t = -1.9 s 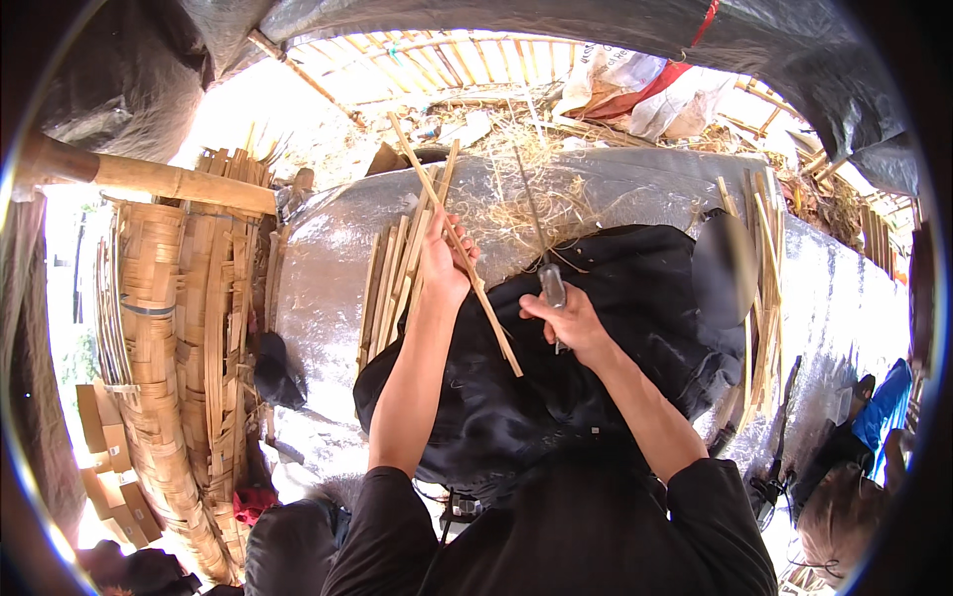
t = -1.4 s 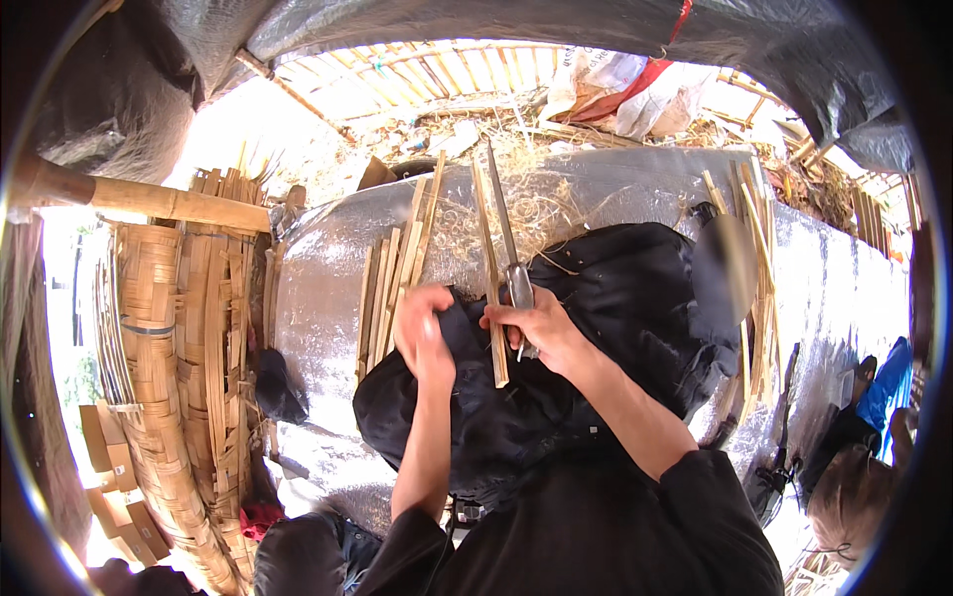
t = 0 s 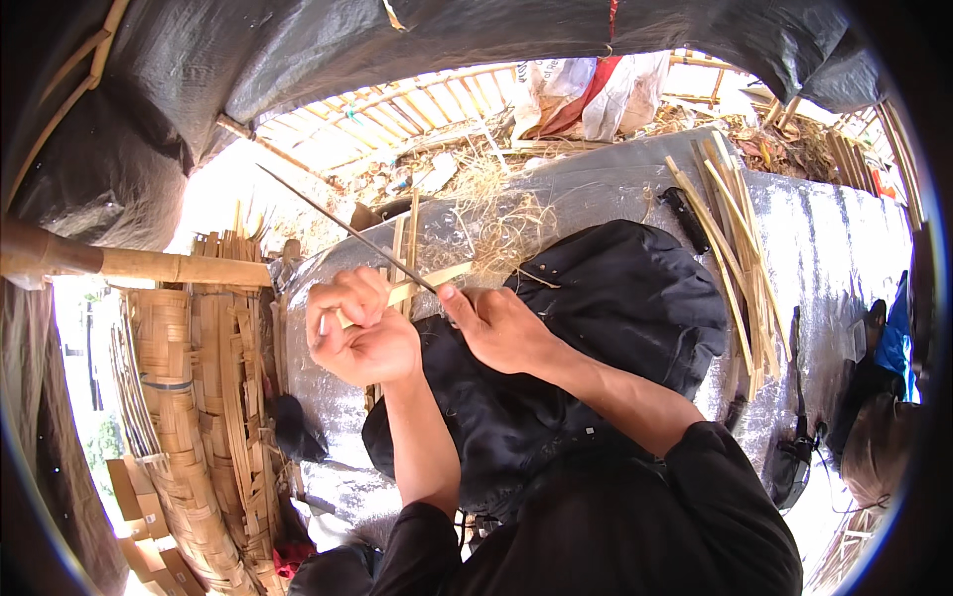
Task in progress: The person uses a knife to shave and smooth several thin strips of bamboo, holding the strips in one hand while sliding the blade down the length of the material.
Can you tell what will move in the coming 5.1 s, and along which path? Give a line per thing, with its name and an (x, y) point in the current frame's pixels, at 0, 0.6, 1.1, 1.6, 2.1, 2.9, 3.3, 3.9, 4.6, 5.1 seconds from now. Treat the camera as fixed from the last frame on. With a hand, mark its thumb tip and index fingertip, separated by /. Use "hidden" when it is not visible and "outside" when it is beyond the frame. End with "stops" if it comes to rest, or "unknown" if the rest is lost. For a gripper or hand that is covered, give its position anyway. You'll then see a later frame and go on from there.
flat bamboo strip: (405, 292) (414, 265) (410, 276) (401, 292) (408, 288) (398, 293) (377, 310) (385, 319) (401, 313) (404, 284)
long-bladed knife: (390, 259) (411, 233) (399, 208) (383, 271) (411, 280) (476, 273) (484, 273) (333, 313) (444, 269) (391, 273)
left hand: (314, 319)/(354, 319) (334, 275)/(327, 255) (318, 304)/(325, 283) (304, 336)/(330, 325) (308, 328)/(342, 320) (290, 344)/(316, 330) (256, 371)/(281, 360) (287, 392)/(318, 386) (314, 382)/(344, 376) (325, 318)/(306, 312)
right hand: (444, 291)/(469, 326) (477, 284)/(495, 310) (458, 267)/(475, 314) (444, 307)/(475, 327) (445, 300)/(469, 329) (497, 296)/(519, 319) (504, 297)/(525, 322) (406, 341)/(447, 353) (476, 296)/(501, 317) (455, 306)/(490, 316)

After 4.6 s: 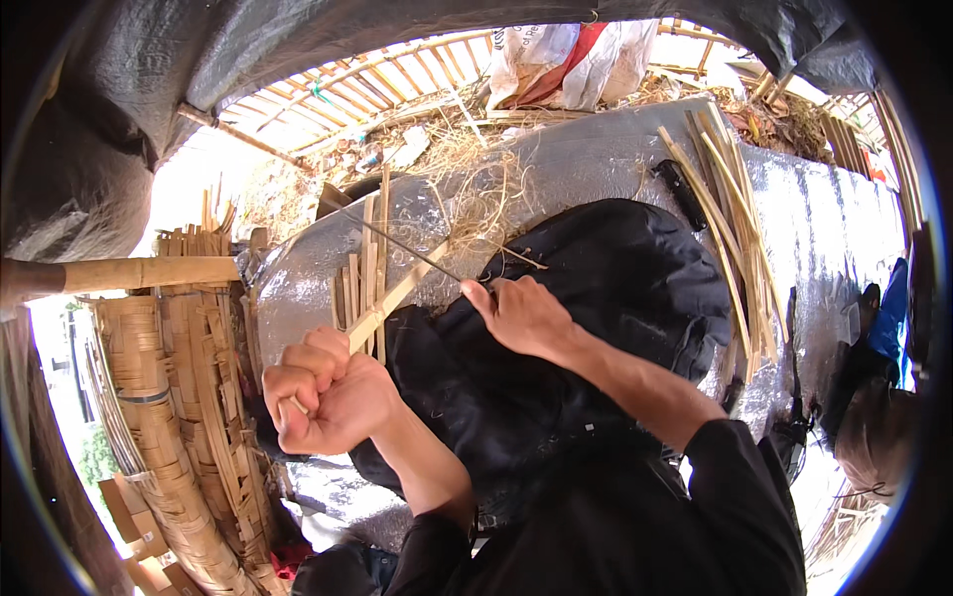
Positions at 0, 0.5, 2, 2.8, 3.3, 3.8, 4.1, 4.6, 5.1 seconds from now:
flat bamboo strip: (369, 322) (369, 291) (381, 282) (372, 300) (364, 304) (372, 277) (387, 277) (370, 290) (372, 281)
long-bladed knife: (418, 256) (356, 269) (346, 215) (415, 258) (348, 277) (383, 265) (379, 258) (341, 219) (391, 258)
left hand: (275, 416)/(310, 401) (275, 344)/(252, 338) (283, 369)/(295, 332) (262, 389)/(281, 365) (251, 388)/(268, 367) (261, 336)/(291, 314) (265, 339)/(296, 324) (255, 342)/(283, 334) (244, 326)/(269, 316)
right hand: (456, 287)/(485, 308) (434, 305)/(475, 311) (429, 267)/(461, 300) (459, 292)/(484, 316) (423, 320)/(456, 337) (426, 296)/(450, 313) (426, 295)/(456, 312) (414, 279)/(443, 291) (423, 286)/(454, 304)

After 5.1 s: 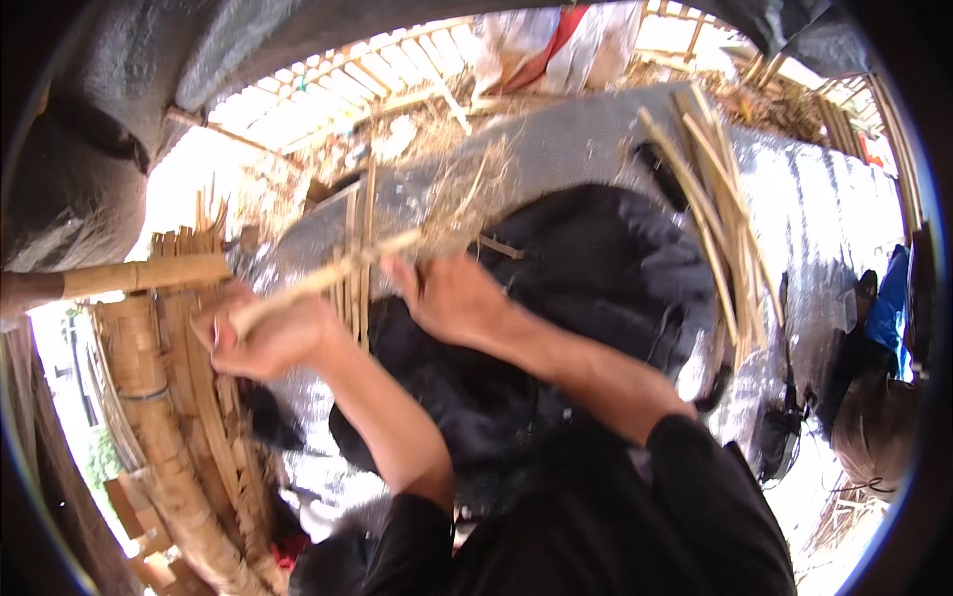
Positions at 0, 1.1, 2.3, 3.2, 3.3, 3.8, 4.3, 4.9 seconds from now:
flat bamboo strip: (331, 274) (337, 304) (334, 311) (331, 316) (321, 325) (312, 329) (320, 318) (332, 319)
long-bladed knife: (357, 250) (301, 309) (364, 300) (352, 305) (430, 260) (433, 244) (392, 298) (367, 276)
left hand: (214, 321)/(237, 310) (238, 406)/(270, 400) (241, 418)/(270, 412) (243, 430)/(272, 428) (237, 431)/(261, 429) (222, 418)/(245, 417) (236, 421)/(268, 414) (259, 430)/(293, 425)
right hand: (388, 277)/(422, 294) (375, 334)/(417, 334) (414, 300)/(444, 309) (421, 311)/(456, 328) (448, 282)/(483, 302) (461, 268)/(501, 294) (429, 305)/(464, 324) (418, 300)/(456, 314)

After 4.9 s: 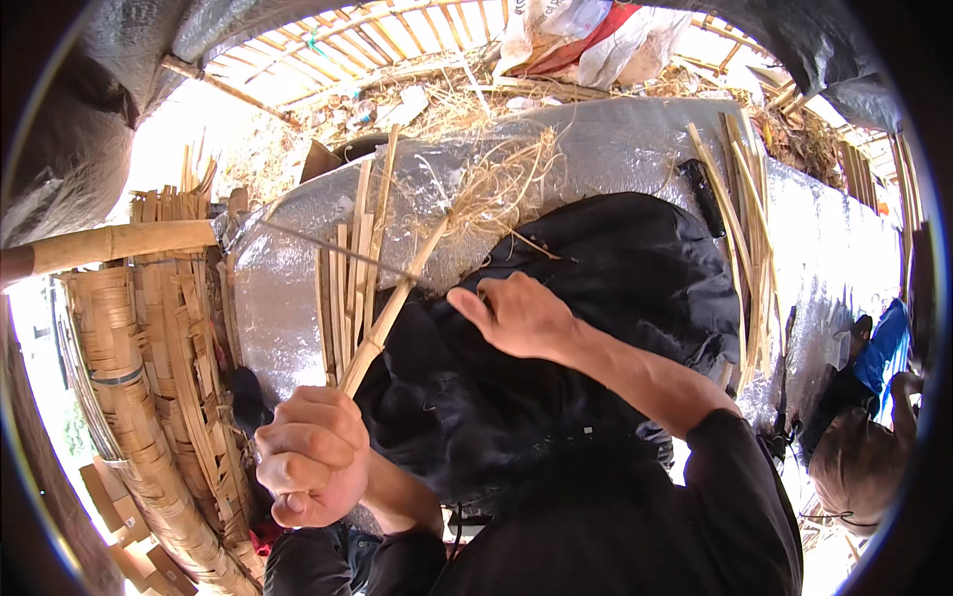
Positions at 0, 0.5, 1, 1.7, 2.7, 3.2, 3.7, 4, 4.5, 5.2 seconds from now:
flat bamboo strip: (372, 344) (354, 331) (335, 331) (337, 342) (353, 335) (345, 336) (333, 326) (328, 339) (354, 330) (350, 316)
long-bladed knife: (392, 270) (421, 277) (440, 265) (329, 332) (323, 306) (451, 261) (398, 286) (430, 224) (384, 323) (415, 274)
left hand: (290, 500)/(322, 475) (247, 472)/(275, 457) (220, 455)/(244, 446) (212, 453)/(255, 453) (227, 446)/(274, 447) (224, 457)/(264, 454) (208, 434)/(244, 438) (211, 444)/(256, 445) (221, 460)/(282, 459) (218, 453)/(264, 455)
right hand: (453, 305)/(490, 321) (466, 287)/(493, 310) (482, 275)/(516, 295) (413, 368)/(448, 383) (416, 329)/(450, 331) (467, 279)/(494, 305) (449, 294)/(475, 316) (470, 261)/(496, 291) (421, 343)/(456, 358) (443, 280)/(462, 311)

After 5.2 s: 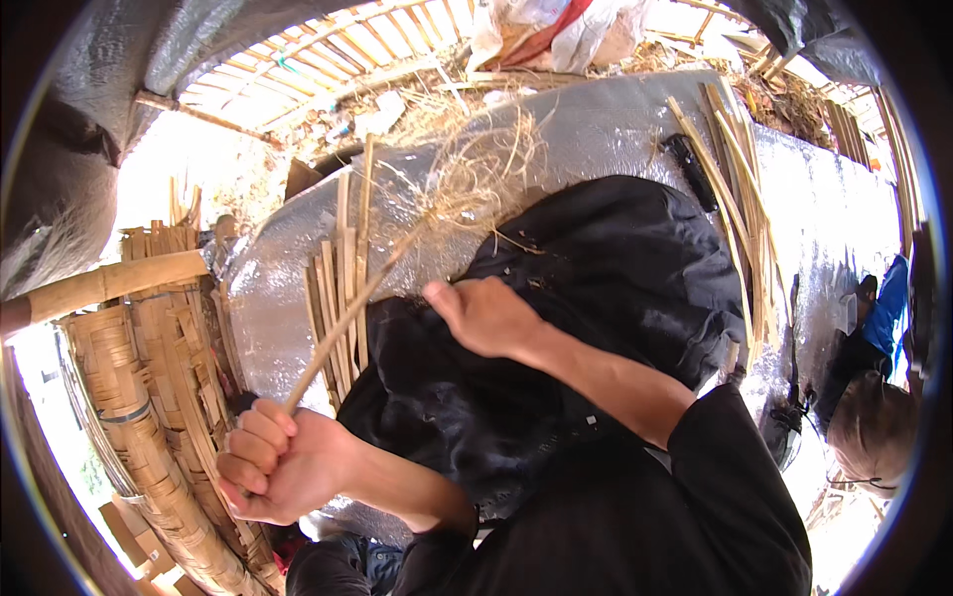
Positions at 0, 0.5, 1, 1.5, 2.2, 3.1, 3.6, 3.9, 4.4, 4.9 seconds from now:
flat bamboo strip: (334, 335) (330, 325) (309, 361) (327, 346) (323, 367) (340, 367) (354, 354) (342, 358) (323, 360) (325, 364)
long-bladed knife: (402, 283) (456, 232) (388, 287) (364, 314) (303, 356) (262, 373) (417, 292) (431, 257) (284, 322) (366, 334)
left hand: (216, 481)/(262, 480) (203, 449)/(238, 458) (207, 475)/(253, 470) (221, 486)/(267, 480) (229, 481)/(264, 483) (253, 512)/(300, 500) (257, 510)/(304, 498) (239, 494)/(280, 496) (225, 487)/(266, 482) (233, 487)/(278, 479)
right hand: (430, 287)/(455, 316) (481, 257)/(509, 286) (417, 291)/(451, 317) (424, 343)/(453, 354) (384, 365)/(431, 363) (371, 404)/(424, 397) (433, 320)/(464, 332) (452, 289)/(480, 310) (374, 344)/(425, 353) (389, 352)/(438, 357)

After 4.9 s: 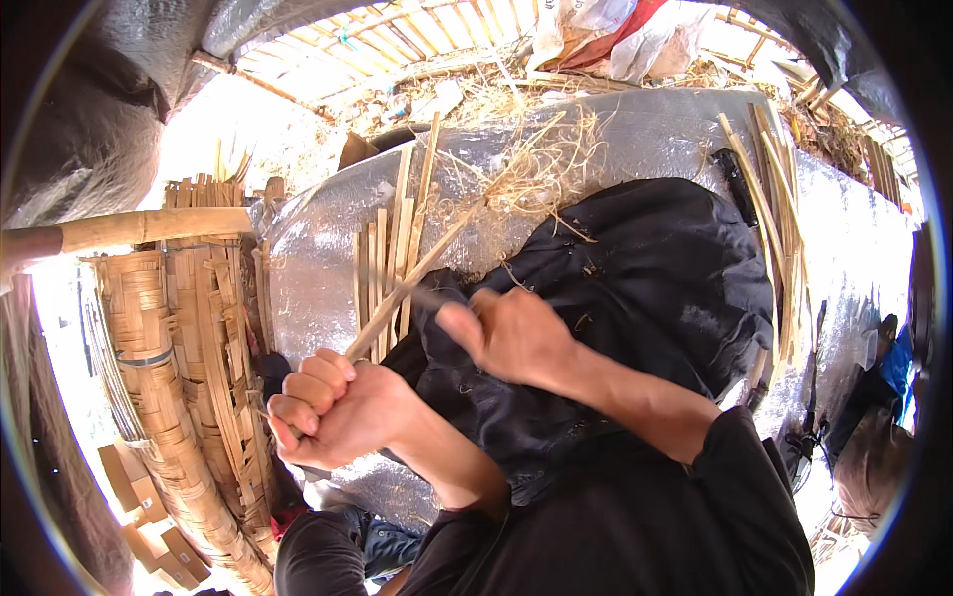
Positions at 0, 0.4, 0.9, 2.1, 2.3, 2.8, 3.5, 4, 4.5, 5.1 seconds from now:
flat bamboo strip: (383, 314) (402, 299) (387, 301) (443, 302) (445, 293) (442, 287) (348, 312) (340, 349) (377, 327) (399, 305)
long-bladed knife: (420, 297) (468, 255) (380, 275) (486, 199) (480, 195) (482, 196) (507, 226) (538, 234) (481, 244) (349, 283)
left hand: (264, 429)/(314, 426) (264, 420)/(316, 421) (250, 421)/(299, 425) (241, 477)/(279, 494) (240, 503)/(278, 522) (233, 496)/(261, 508) (208, 499)/(266, 480) (192, 486)/(253, 466) (230, 436)/(289, 427) (266, 442)/(321, 416)
right hand: (443, 314)/(485, 328) (480, 281)/(506, 304) (455, 294)/(482, 319) (506, 203)/(495, 224) (496, 204)/(489, 223) (487, 220)/(481, 229) (525, 290)/(535, 268) (530, 258)/(563, 264) (514, 275)/(524, 319) (455, 320)/(491, 339)

